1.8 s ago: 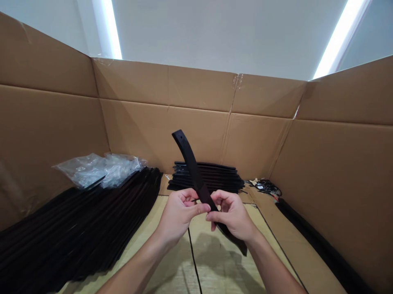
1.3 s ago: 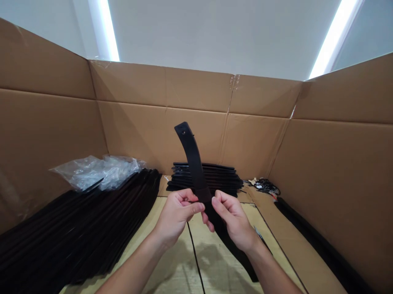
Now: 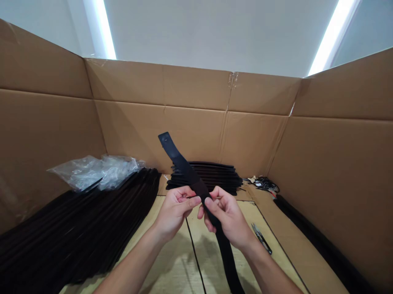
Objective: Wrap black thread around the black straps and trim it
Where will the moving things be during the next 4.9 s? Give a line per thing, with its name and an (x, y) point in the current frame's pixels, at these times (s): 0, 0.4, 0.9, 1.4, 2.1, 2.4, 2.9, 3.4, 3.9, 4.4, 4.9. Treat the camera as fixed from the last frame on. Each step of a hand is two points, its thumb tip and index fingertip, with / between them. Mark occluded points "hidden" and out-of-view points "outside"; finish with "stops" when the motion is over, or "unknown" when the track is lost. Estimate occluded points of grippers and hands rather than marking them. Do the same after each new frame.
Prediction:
curved black strap: (208, 204) (212, 204) (201, 199) (205, 203) (205, 206) (204, 221) (203, 254) (200, 251) (203, 259) (201, 251) (203, 253)
black thread: (193, 247) (197, 248) (191, 247) (190, 247) (192, 246) (188, 270) outside outside outside stops
left hand: (204, 199)/(196, 201) (207, 198)/(195, 204) (205, 202)/(192, 197) (202, 201)/(189, 203) (200, 192)/(189, 201) (199, 205)/(190, 215) (200, 244)/(198, 249) (198, 241)/(190, 249) (200, 250)/(199, 255) (195, 235)/(189, 244) (197, 238)/(190, 249)
right hand: (204, 199)/(211, 205) (210, 189)/(214, 206) (200, 206)/(199, 195) (199, 207)/(213, 205) (204, 193)/(207, 202) (202, 217)/(205, 212) (195, 264)/(204, 257) (202, 247)/(204, 253) (198, 269)/(207, 270) (202, 248)/(202, 246) (200, 250)/(203, 257)

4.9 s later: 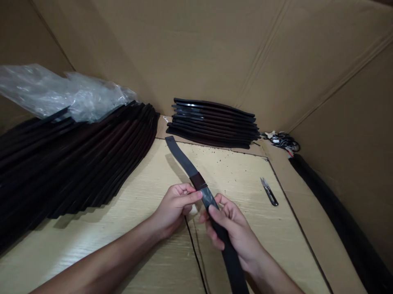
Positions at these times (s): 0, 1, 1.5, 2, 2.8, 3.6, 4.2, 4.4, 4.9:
left hand: (205, 191)/(195, 197) (204, 190)/(190, 195) (208, 198)/(199, 197) (206, 191)/(194, 195) (205, 193)/(192, 196) (207, 194)/(194, 196) (210, 201)/(197, 201) stops
right hand: (210, 205)/(211, 208) (213, 200)/(212, 202) (205, 214)/(202, 206) (213, 202)/(210, 200) (213, 201)/(216, 206) (216, 197)/(214, 203) (207, 217)/(214, 212) (213, 202)/(218, 206) (207, 212)/(208, 205)

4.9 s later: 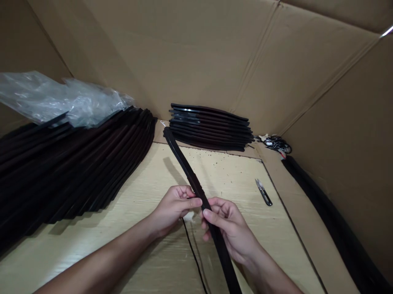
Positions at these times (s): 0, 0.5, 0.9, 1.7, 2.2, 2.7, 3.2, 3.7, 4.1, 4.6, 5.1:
curved black strap: (208, 210) (209, 209) (211, 213) (211, 213) (211, 214) (209, 213) (212, 215) (214, 217) (212, 215) stops
black thread: (192, 248) (191, 249) (192, 251) (193, 253) (193, 253) (192, 251) (193, 252) stops
left hand: (206, 201)/(195, 201) (206, 197)/(195, 199) (209, 205)/(197, 204) (209, 200)/(202, 207) (209, 200)/(199, 204) (210, 204)/(199, 201) (209, 210)/(208, 207) (211, 208)/(201, 212) (209, 200)/(201, 209) (203, 193)/(190, 209) (207, 200)/(196, 209)
right hand: (203, 212)/(205, 207) (209, 202)/(208, 203) (202, 216)/(208, 213) (210, 195)/(210, 213) (210, 195)/(209, 212) (206, 208)/(203, 201) (211, 200)/(211, 212) (211, 197)/(207, 216) (210, 196)/(207, 212) (209, 197)/(207, 215) (209, 196)/(205, 215)

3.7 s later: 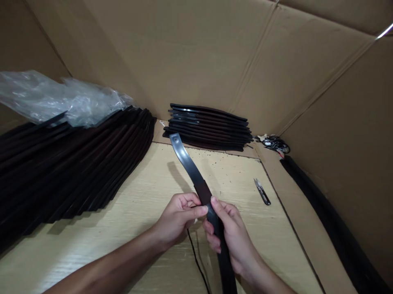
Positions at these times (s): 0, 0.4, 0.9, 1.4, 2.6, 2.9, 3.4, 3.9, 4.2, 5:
left hand: (210, 208)/(200, 212) (207, 200)/(199, 209) (202, 192)/(188, 208) (206, 199)/(195, 209) (207, 199)/(201, 206) stops
right hand: (210, 196)/(206, 215) (209, 196)/(206, 211) (208, 196)/(205, 215) (208, 196)/(204, 215) (207, 206)/(211, 209) stops

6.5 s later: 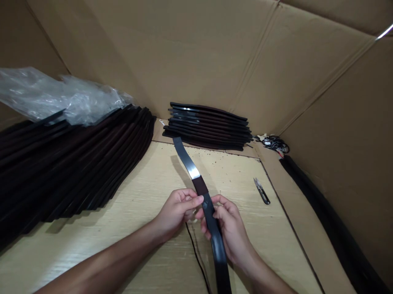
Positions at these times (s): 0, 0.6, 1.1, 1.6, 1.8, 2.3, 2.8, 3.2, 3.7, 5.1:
curved black strap: (209, 214) (210, 213) (209, 211) (204, 213) (206, 215) (202, 208) (203, 208) (207, 204) (201, 209) (199, 207)
black thread: (195, 252) (195, 251) (194, 247) (190, 248) (190, 248) (185, 241) stops
left hand: (206, 196)/(198, 204) (207, 197)/(199, 204) (204, 194)/(195, 202) (203, 205)/(202, 201) (202, 211)/(203, 206) (196, 191)/(184, 192) (199, 195)/(193, 196) (197, 187)/(188, 191) (198, 195)/(191, 197) (197, 192)/(187, 194)
right hand: (211, 210)/(209, 205) (207, 201)/(211, 207) (209, 204)/(208, 203) (201, 225)/(201, 207) (200, 226)/(208, 216) (206, 210)/(200, 196) (201, 217)/(199, 204) (211, 199)/(205, 193) (194, 223)/(201, 213) (197, 229)/(197, 218)

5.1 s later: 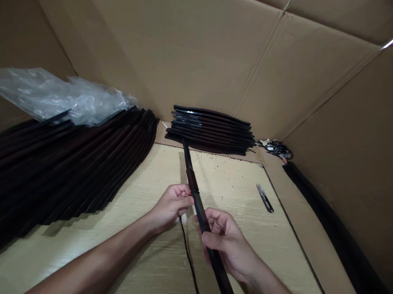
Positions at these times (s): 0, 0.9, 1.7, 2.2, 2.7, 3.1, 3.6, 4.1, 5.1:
curved black strap: (201, 214) (204, 210) (203, 212) (210, 211) (213, 211) (212, 211) (209, 211) (207, 210) (206, 211)
left hand: (199, 198)/(189, 200) (201, 196)/(193, 196) (206, 198)/(193, 203) (207, 196)/(199, 205) (207, 196)/(198, 205) (206, 195)/(197, 204) (202, 195)/(193, 202) (205, 201)/(191, 201) (199, 193)/(190, 200)
right hand: (200, 238)/(199, 225) (198, 221)/(202, 217) (194, 219)/(197, 221) (207, 207)/(211, 215) (210, 204)/(215, 213) (209, 204)/(213, 214) (207, 207)/(210, 217) (204, 208)/(203, 203) (211, 206)/(207, 218)

